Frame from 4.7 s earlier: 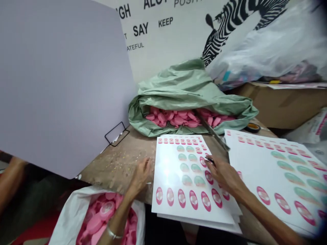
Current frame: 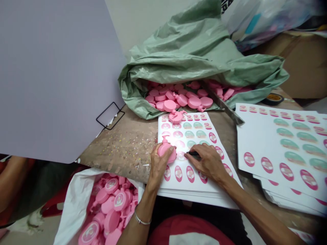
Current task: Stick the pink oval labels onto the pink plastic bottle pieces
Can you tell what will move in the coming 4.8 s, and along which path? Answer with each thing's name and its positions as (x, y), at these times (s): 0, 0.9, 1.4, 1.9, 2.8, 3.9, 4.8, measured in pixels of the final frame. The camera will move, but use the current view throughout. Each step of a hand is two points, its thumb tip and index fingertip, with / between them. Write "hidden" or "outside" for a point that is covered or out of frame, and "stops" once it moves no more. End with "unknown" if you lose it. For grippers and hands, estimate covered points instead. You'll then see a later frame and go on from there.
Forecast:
pink plastic bottle piece: (167, 152) (177, 156) (176, 156) (176, 156) (145, 136) stops
pink plastic bottle piece: (176, 117) (176, 117) (176, 117) (176, 117) (177, 120) (163, 142) (163, 142)
small black blade tool: (193, 154) (199, 154) (197, 154) (196, 154) (181, 118) (178, 156) (179, 153)
left hand: (173, 148)/(169, 146) (161, 141)/(178, 142) (160, 140)/(177, 143) (159, 141)/(173, 142) (160, 129)/(160, 129) (166, 137)/(165, 136) (165, 137)/(165, 136)
right hand: (186, 153)/(191, 154) (188, 154)/(184, 149) (185, 153)/(182, 149) (185, 152)/(182, 149) (174, 127)/(177, 117) (173, 154)/(177, 157) (173, 154)/(178, 154)

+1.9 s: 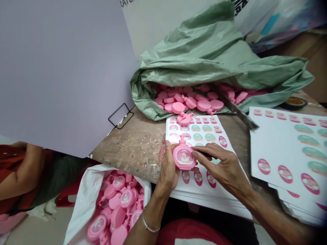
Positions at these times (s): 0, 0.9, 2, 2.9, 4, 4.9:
pink plastic bottle piece: (184, 157) (153, 135) stops
pink plastic bottle piece: (184, 119) (185, 121) (170, 143) (171, 143) (180, 147) (179, 147)
small black blade tool: (205, 155) (190, 120) (186, 157) (186, 155) (200, 145) (200, 145)
left hand: (167, 141)/(181, 143) (168, 129)/(168, 130) (174, 138)/(173, 137) (173, 138)/(173, 137) (167, 134)/(183, 137) (166, 134)/(182, 137)
right hand: (194, 152)/(190, 150) (182, 128)/(185, 118) (181, 155)/(185, 158) (180, 155)/(185, 155) (189, 145)/(186, 141) (189, 145)/(187, 142)

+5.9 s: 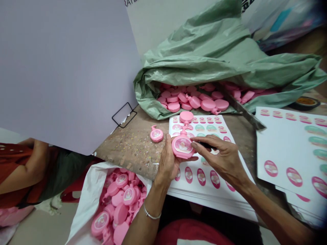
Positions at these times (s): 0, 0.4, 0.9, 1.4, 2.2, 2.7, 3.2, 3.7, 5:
pink plastic bottle piece: (183, 146) (184, 147) (188, 154) (148, 143) (138, 124) stops
pink plastic bottle piece: (186, 116) (186, 116) (186, 116) (187, 116) (181, 150) (181, 149) (180, 148) (183, 149) (183, 149)
small black blade tool: (205, 145) (205, 145) (204, 134) (193, 123) (205, 142) (205, 144) (208, 142) (208, 147) (203, 144)
left hand: (169, 134)/(185, 136) (178, 136)/(187, 136) (200, 160)/(193, 144) (152, 139)/(143, 133) (187, 144)/(183, 143) (186, 141)/(183, 142) (183, 140)/(181, 140) (170, 137)/(184, 138) (185, 142)/(186, 139)
right hand: (192, 144)/(190, 141) (192, 143)/(191, 140) (189, 143)/(198, 123) (187, 125)/(191, 122) (202, 140)/(202, 141) (199, 142)/(201, 145) (199, 140)/(206, 142) (193, 145)/(191, 143) (192, 144)/(193, 140)

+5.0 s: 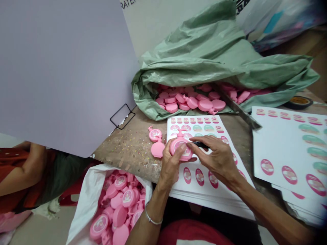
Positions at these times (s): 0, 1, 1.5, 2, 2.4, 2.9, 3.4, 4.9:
pink plastic bottle piece: (181, 149) (149, 138) stops
pink plastic bottle piece: (192, 103) (191, 124) (167, 138) (171, 133) (172, 133) (171, 133) (170, 133) (181, 143)
small black blade tool: (200, 144) (200, 127) (186, 142) (187, 142) (186, 139) (185, 141) (188, 138) (200, 139)
left hand: (182, 142)/(183, 140) (181, 140)/(179, 126) (173, 135)/(170, 131) (175, 130)/(173, 127) (174, 129)/(173, 128) (174, 129)/(174, 128) (174, 128)/(174, 128) (170, 131)/(184, 133)
right hand: (190, 144)/(191, 141) (200, 129)/(200, 127) (186, 140)/(186, 142) (182, 142)/(184, 143) (182, 140)/(183, 141) (181, 142)/(184, 142) (184, 139)/(187, 139) (188, 140)/(186, 137)

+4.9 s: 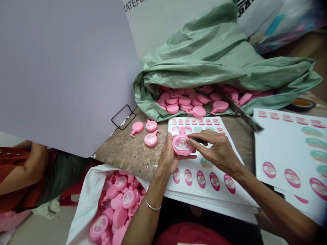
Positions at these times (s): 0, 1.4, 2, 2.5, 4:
pink plastic bottle piece: (182, 144) (165, 148) (144, 143) stops
pink plastic bottle piece: (199, 112) (199, 112) (183, 136) (179, 142) (182, 143)
small black blade tool: (201, 141) (211, 114) (194, 136) (199, 135) (201, 140)
left hand: (171, 132)/(185, 134) (168, 143)/(167, 142) (187, 139)/(180, 126) (183, 134)/(181, 134) (168, 131)/(183, 132)
right hand: (189, 141)/(187, 138) (197, 121)/(203, 112) (186, 133)/(187, 134) (197, 134)/(199, 136) (190, 139)/(187, 136)

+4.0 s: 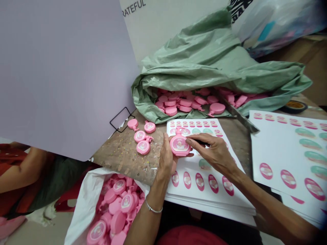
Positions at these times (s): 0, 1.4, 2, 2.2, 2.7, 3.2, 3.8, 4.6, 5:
pink plastic bottle piece: (180, 145) (151, 137) (156, 137) stops
pink plastic bottle piece: (217, 108) (218, 106) (186, 152) (173, 153) (168, 143) (169, 144) (171, 145) stops
small black blade tool: (199, 142) hidden (196, 129) (191, 132) (184, 137) (184, 137) (193, 138) (193, 141) (193, 141)
left hand: (166, 133)/(181, 134) (156, 134)/(152, 131) (187, 145)/(188, 139) (174, 149)/(173, 146) (171, 137)/(170, 135) (171, 138)/(171, 137) (160, 133)/(172, 135) stops
right hand: (188, 141)/(185, 139) (213, 116)/(217, 116) (192, 135)/(199, 140) (185, 131)/(189, 137) (183, 136)/(184, 137) (178, 137)/(183, 137) (182, 137)/(179, 137) (179, 140)/(178, 140) (179, 140)/(178, 139)

